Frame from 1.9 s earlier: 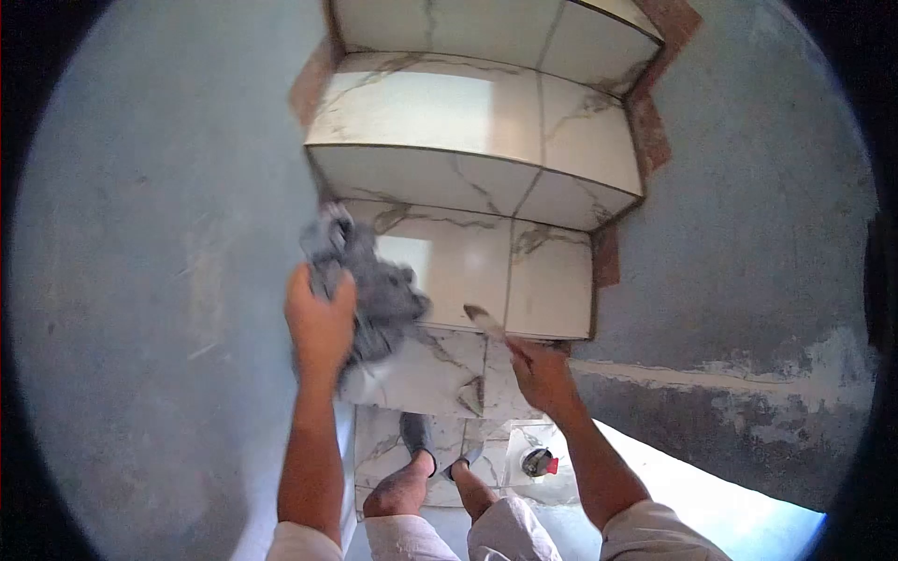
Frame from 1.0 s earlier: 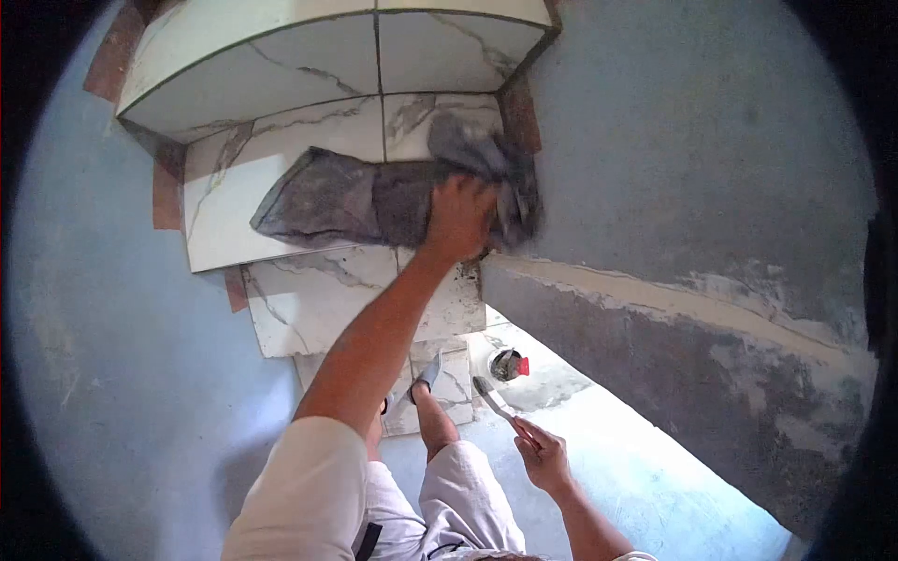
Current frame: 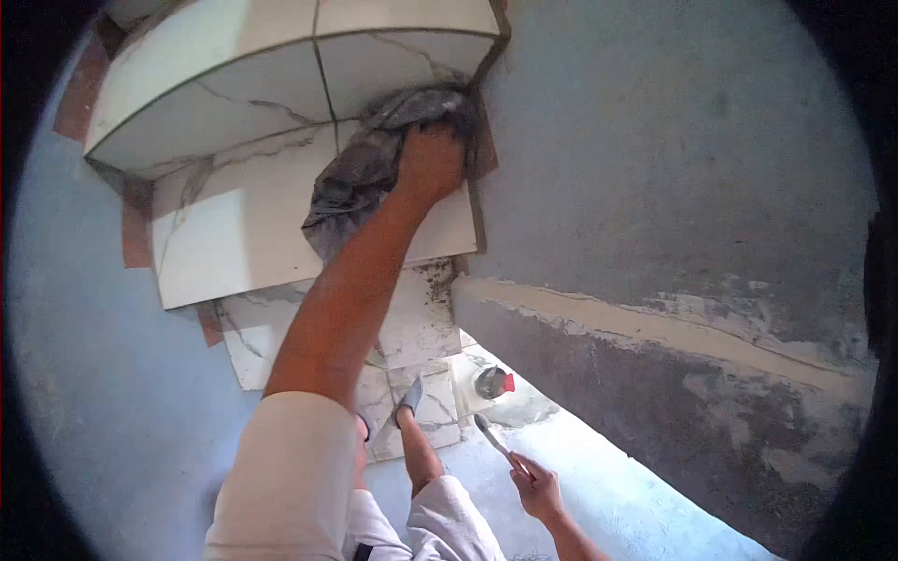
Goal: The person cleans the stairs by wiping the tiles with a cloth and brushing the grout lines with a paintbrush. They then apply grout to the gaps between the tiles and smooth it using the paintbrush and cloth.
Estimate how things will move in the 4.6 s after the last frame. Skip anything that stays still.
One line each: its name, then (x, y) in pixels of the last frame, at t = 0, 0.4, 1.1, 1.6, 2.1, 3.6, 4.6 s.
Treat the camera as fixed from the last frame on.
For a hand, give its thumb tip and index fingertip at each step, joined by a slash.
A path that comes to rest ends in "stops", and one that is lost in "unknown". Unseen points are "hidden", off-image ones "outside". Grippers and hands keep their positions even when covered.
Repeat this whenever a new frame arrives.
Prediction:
grey cloth: (372, 165) (343, 233) (178, 210) (176, 210) (182, 225) (285, 400) (251, 343)
paintbrush with red handle: (500, 445) (471, 433) (309, 327) (308, 325) (350, 326) (383, 312) (376, 316)
left hand: (455, 160)/(449, 143) (297, 271)/(308, 258) (194, 241)/(176, 223) (194, 238)/(173, 223) (191, 237)/(169, 224) (261, 395)/(258, 397) (251, 325)/(231, 319)
right hand: (514, 469)/(515, 453) (496, 457)/(492, 440) (328, 345)/(318, 326) (333, 344)/(314, 328) (364, 340)/(367, 326) (389, 319)/(397, 310) (390, 319)/(395, 310)

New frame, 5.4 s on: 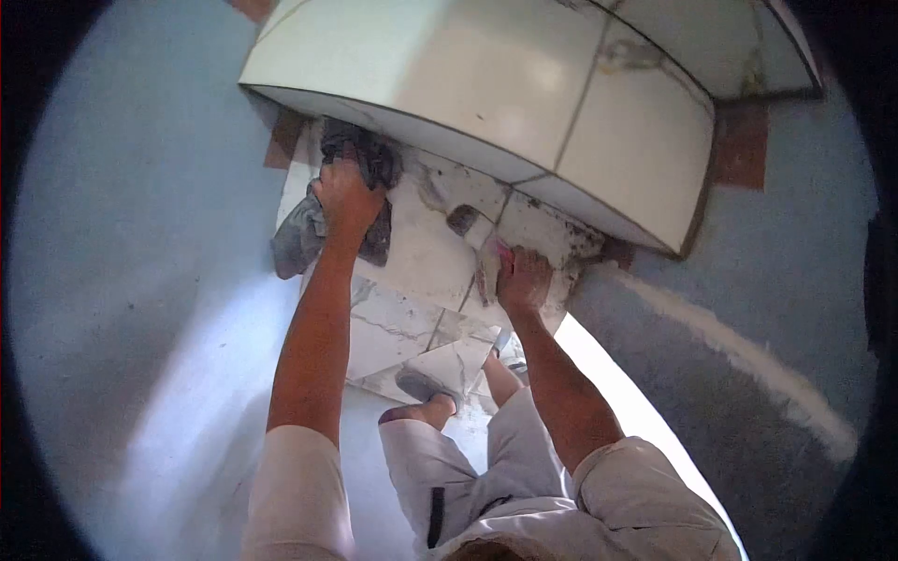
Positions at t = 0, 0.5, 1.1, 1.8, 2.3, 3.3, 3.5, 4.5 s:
grey cloth: (337, 196) (352, 235) (423, 223) (393, 242) (328, 243) (372, 212) (347, 213) (468, 302)
paintbrush with red handle: (485, 238) (506, 235) (555, 237) (559, 296) (489, 287) (515, 312) (457, 250) (393, 204)
left hand: (375, 181)/(345, 145) (393, 219)/(383, 177) (505, 236)/(509, 225) (429, 325)/(448, 316) (320, 267)/(335, 236) (418, 269)/(434, 254) (343, 253)/(363, 233) (436, 340)/(450, 327)
right hand: (505, 250)/(516, 243) (509, 260)/(525, 248) (529, 261)/(554, 256) (542, 315)/(554, 312) (492, 310)/(494, 298) (510, 343)/(515, 329) (459, 286)/(462, 262) (506, 244)/(523, 237)

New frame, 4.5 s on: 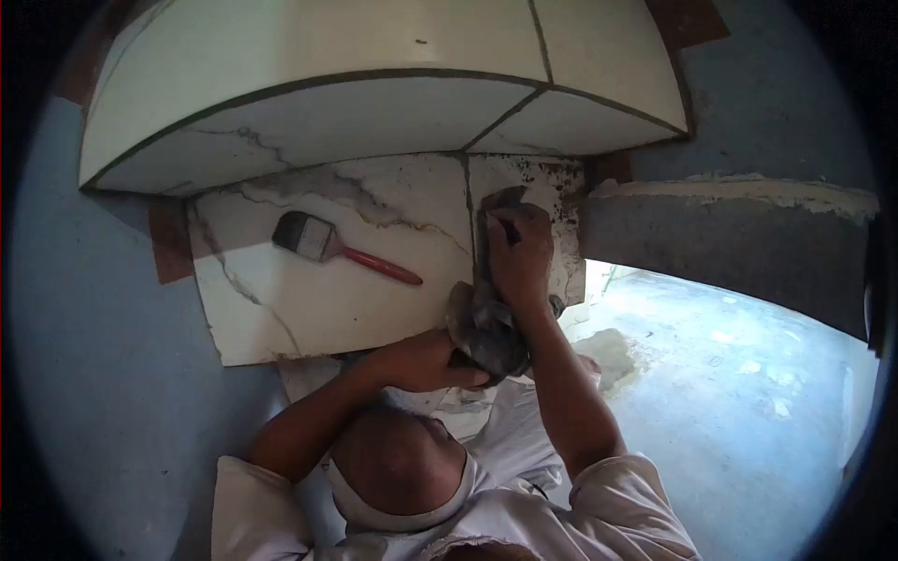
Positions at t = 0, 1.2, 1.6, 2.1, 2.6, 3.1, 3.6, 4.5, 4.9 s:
grey cloth: (491, 311) (472, 282) (460, 304) (480, 288) (479, 295) (477, 297) (485, 297) (470, 311) (467, 330)
left hand: (485, 377)/(484, 351) (429, 354)/(436, 325) (388, 322)/(395, 305) (375, 307)/(384, 301) (374, 302)/(385, 298) stops
right hand: (494, 220)/(508, 202) (468, 170)/(466, 164) (458, 166)/(458, 155) (503, 165)/(499, 158) (482, 178)/(475, 163) (479, 186)/(471, 175) (491, 189)/(486, 167) (472, 197)/(470, 175) (478, 252)/(474, 230)

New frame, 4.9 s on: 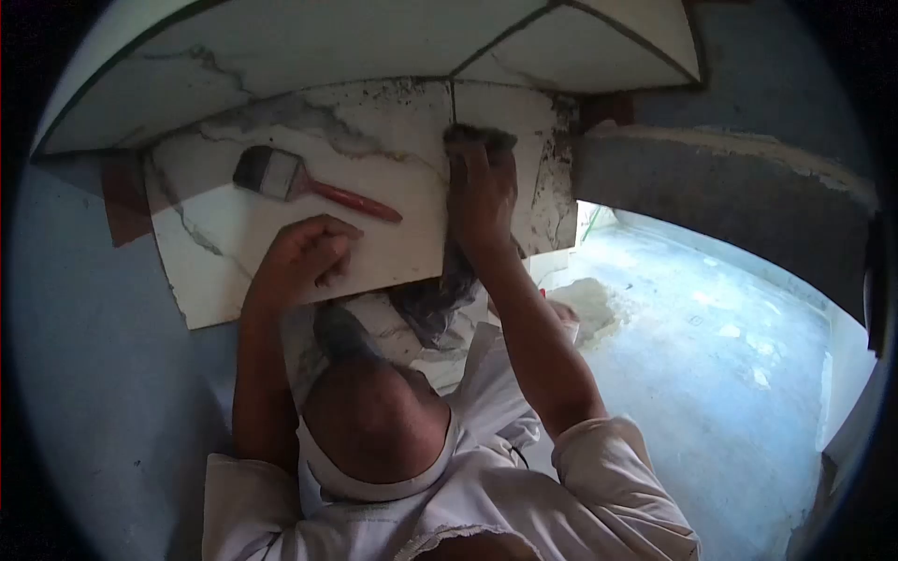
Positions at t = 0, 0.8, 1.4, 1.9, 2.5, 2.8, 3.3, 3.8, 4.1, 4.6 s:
grey cloth: (452, 273) (443, 286) (447, 286) (440, 290) (445, 305) (466, 244) (445, 256) (427, 263) (442, 237) (441, 222)
paintbrush with red handle: (302, 182) (302, 182) (302, 182) (302, 182) (302, 182) (302, 182) (267, 175) (249, 208) (251, 216) (251, 216)
left hand: (343, 237)/(356, 238) (342, 237)/(355, 236) (341, 236)/(355, 238) (342, 240)/(355, 240) (339, 240)/(351, 237) (338, 235)/(350, 233) (316, 216)/(309, 173) (275, 237)/(269, 202) (453, 115)/(434, 105) (434, 80)/(430, 88)
right hand: (464, 187)/(461, 162) (465, 231)/(464, 201) (470, 253)/(466, 234) (467, 210)/(471, 177) (480, 304)/(480, 284) (502, 107)/(510, 83) (414, 116)/(411, 94) (401, 117)/(390, 94) (473, 92)/(483, 79) (457, 82)/(483, 77)

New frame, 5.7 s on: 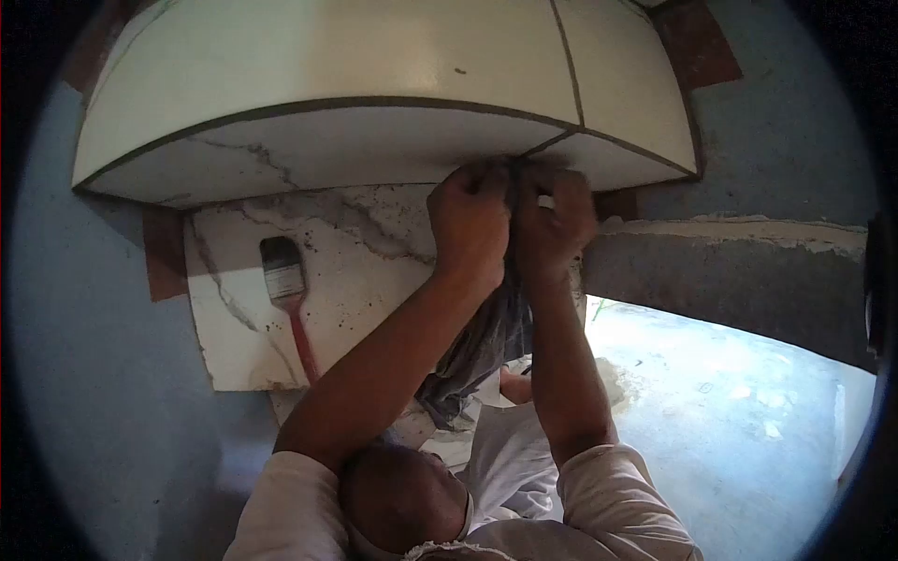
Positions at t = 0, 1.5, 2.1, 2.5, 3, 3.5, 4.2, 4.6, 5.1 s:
grey cloth: (484, 330) (586, 233) (461, 346) (364, 320) (296, 372) (291, 402) (221, 382) (256, 353) (248, 348)
paintbrush with red handle: (289, 300) (289, 300) (293, 296) (247, 349) (240, 407) (229, 430) (235, 411) (234, 402) (237, 402)
left hand: (496, 168)/(507, 178) (575, 273)/(573, 214) (302, 315)/(265, 303) (253, 372)/(246, 368) (253, 427)/(245, 427) (245, 454)/(235, 452) (246, 432)/(235, 431) (248, 428)/(239, 428) (254, 434)/(246, 436)
right hand: (527, 175)/(531, 176) (607, 210)/(621, 212) (464, 257)/(489, 232) (266, 239)/(258, 213) (203, 258)/(194, 248) (210, 301)/(203, 287) (156, 238)/(133, 225) (208, 231)/(189, 217) (188, 234)/(177, 219)

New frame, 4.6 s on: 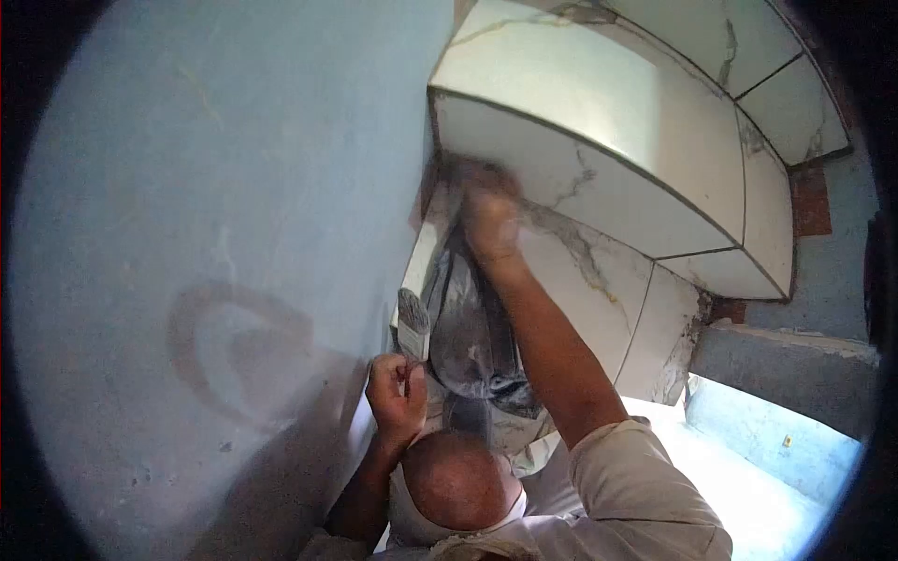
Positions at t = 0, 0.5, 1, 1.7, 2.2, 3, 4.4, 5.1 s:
grey cloth: (466, 309) (461, 302) (469, 315) (463, 319) (448, 303) (574, 362) (502, 367) (518, 408)
paintbrush with red handle: (411, 341) (414, 343) (420, 344) (411, 339) (414, 347) (466, 278) hidden (548, 301)
left hand: (416, 367)/(405, 364) (418, 375)/(408, 374) (420, 369)/(411, 365) (414, 369)/(407, 365) (416, 373)/(405, 370) (455, 303)/(444, 295) (514, 261)/(482, 234) (482, 301)/(472, 298)
right hand: (475, 196)/(464, 176) (456, 188)/(450, 171) (451, 158)/(442, 142) (444, 129)/(432, 112) (429, 101)/(430, 99) (691, 309)/(703, 281) (543, 207)/(546, 214) (578, 194)/(552, 185)

